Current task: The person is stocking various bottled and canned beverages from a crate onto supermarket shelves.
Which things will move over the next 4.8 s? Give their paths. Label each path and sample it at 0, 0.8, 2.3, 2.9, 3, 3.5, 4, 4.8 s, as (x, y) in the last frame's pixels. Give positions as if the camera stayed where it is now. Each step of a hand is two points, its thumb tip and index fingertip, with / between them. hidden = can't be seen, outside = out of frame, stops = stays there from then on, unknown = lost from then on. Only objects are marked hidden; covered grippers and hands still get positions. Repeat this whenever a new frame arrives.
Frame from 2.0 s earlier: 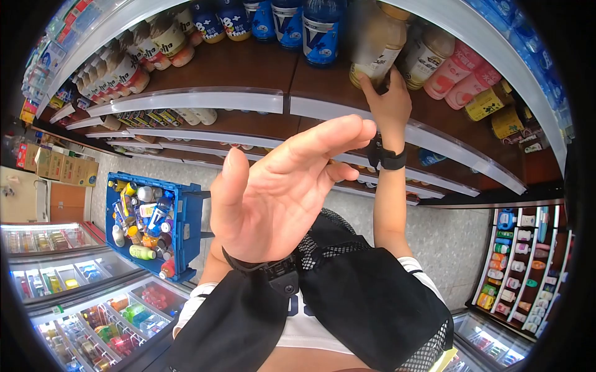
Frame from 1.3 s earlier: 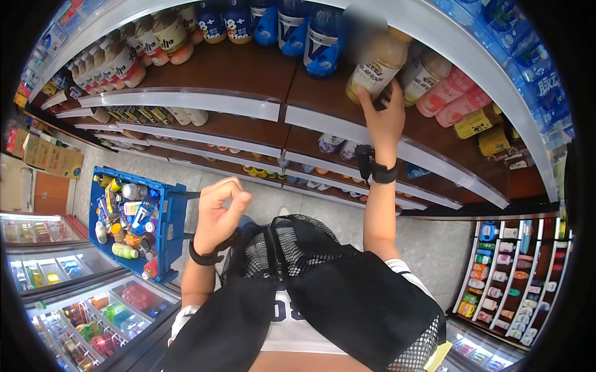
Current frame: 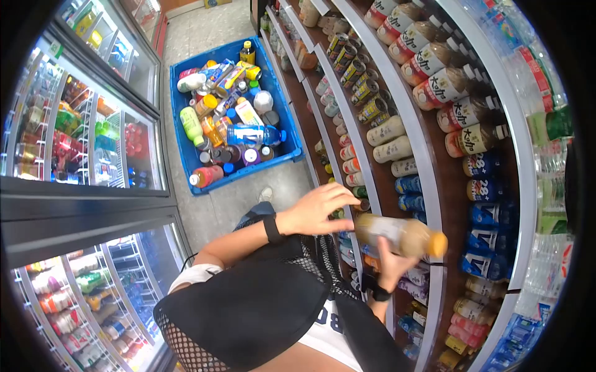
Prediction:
milk tea bottle with orange cap: (399, 234) (205, 125) (206, 131) stops
amber tea bottle with white cap: hidden hidden (415, 315) (415, 315) (415, 315) hidden hidden (387, 341)
left hand: (350, 226)/(354, 200) (214, 134)/(194, 113) (299, 222)/(304, 209) (366, 271)/(369, 266) (382, 284)/(384, 279) (415, 312)/(418, 308) (403, 305)/(410, 302) (386, 343)/(392, 332)
right hand: (381, 237)/(411, 227) (308, 162)/(313, 147) outside outside (358, 371)/(364, 369) (383, 358)/(386, 355) (404, 349)/(406, 344) (409, 321)/(413, 318)

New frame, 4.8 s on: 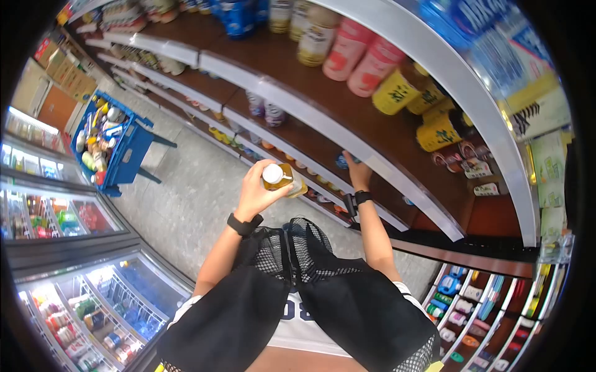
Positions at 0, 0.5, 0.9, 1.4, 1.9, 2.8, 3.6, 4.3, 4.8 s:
amber tea bottle with white cap: (283, 179) (162, 219) (140, 217) (104, 182) (81, 133) (94, 113) stops
clear blue bottle with teal cap: (346, 161) (300, 173) (178, 167) (133, 139) (118, 115) (93, 125) (89, 142) (93, 138) (93, 138)
left hand: (288, 184)/(273, 162) (169, 219)/(156, 214) (144, 215)/(131, 213) (108, 178)/(98, 176) (83, 133)/(74, 128) (84, 123)/(86, 120) (91, 137)/(90, 143) (92, 115)/(87, 113) (145, 113)/(146, 93)
right hand: (344, 150)/(354, 147) (294, 172)/(313, 157) (177, 162)/(187, 142) (134, 119)/(128, 134) (120, 97)/(120, 108) (97, 114)/(101, 119) (88, 139)/(91, 139) (93, 136)/(99, 135) (168, 152)/(174, 151)

